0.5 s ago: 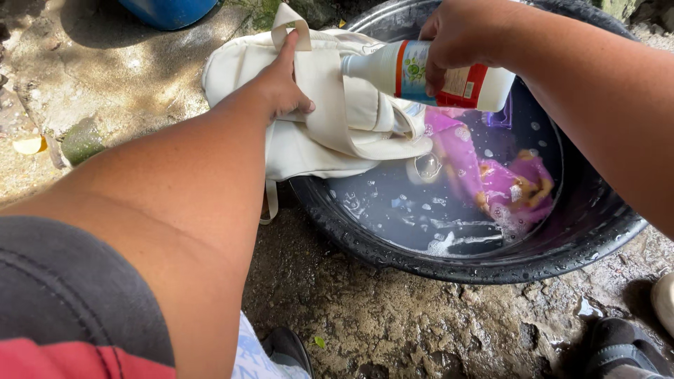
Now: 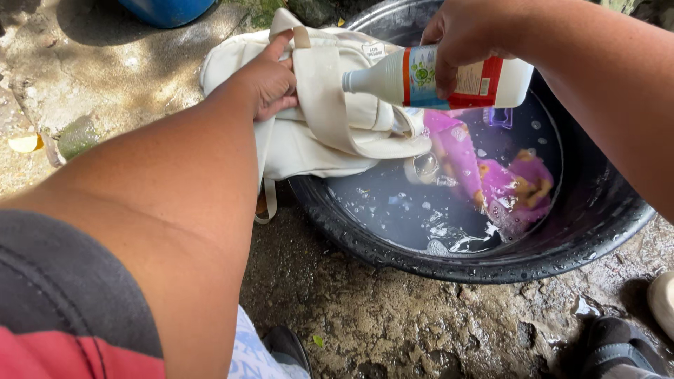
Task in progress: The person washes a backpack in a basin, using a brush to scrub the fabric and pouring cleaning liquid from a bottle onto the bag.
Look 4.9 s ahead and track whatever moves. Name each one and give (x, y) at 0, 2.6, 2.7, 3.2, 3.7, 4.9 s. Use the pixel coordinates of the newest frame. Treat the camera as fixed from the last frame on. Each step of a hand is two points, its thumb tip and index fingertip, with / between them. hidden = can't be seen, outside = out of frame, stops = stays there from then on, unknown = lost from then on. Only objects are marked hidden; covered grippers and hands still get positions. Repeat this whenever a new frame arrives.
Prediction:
cream white backpack: (314, 103) (319, 107) (313, 109) (303, 90) (315, 102) (316, 104)
white bottle with red and blue label: (440, 78) (484, 111) (481, 116) (506, 121) (497, 106) (449, 78)
left hand: (299, 92)/(293, 33) outside outside/(325, 4) (410, 136)/(403, 138) (368, 45)/(348, 46) (282, 57)/(291, 53)
right hand: (444, 93)/(432, 50) (492, 133)/(479, 91) (488, 136)/(477, 96) (507, 142)/(501, 109) (491, 123)/(489, 91) (458, 102)/(447, 55)

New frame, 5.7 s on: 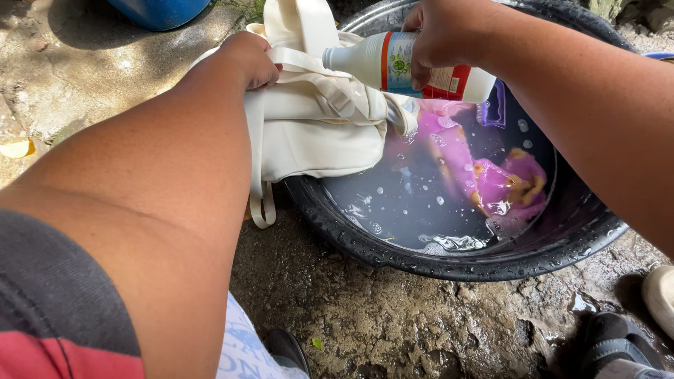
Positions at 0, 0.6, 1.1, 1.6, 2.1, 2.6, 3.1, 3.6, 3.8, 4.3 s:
cream white backpack: (303, 105) (301, 105) (301, 107) (297, 107) (313, 105) (299, 92) stops
white bottle with red and blue label: (411, 65) (454, 94) (482, 100) (494, 115) (511, 113) outside outside outside outside outside
left hand: (272, 82)/(275, 70) (269, 67)/(264, 45) (285, 68)/(282, 55) (296, 67)/(286, 58) (325, 27)/outside (487, 48)/(488, 21) (526, 84)/(529, 63) (484, 91)/(481, 75) (448, 88)/(444, 75) (382, 65)/(382, 52)
right hand: (417, 89)/(409, 44) (464, 111)/(447, 72) (491, 119)/(479, 87) (502, 131)/(491, 103) (504, 125)/(500, 98) outside outside outside outside (574, 77)/(594, 59)

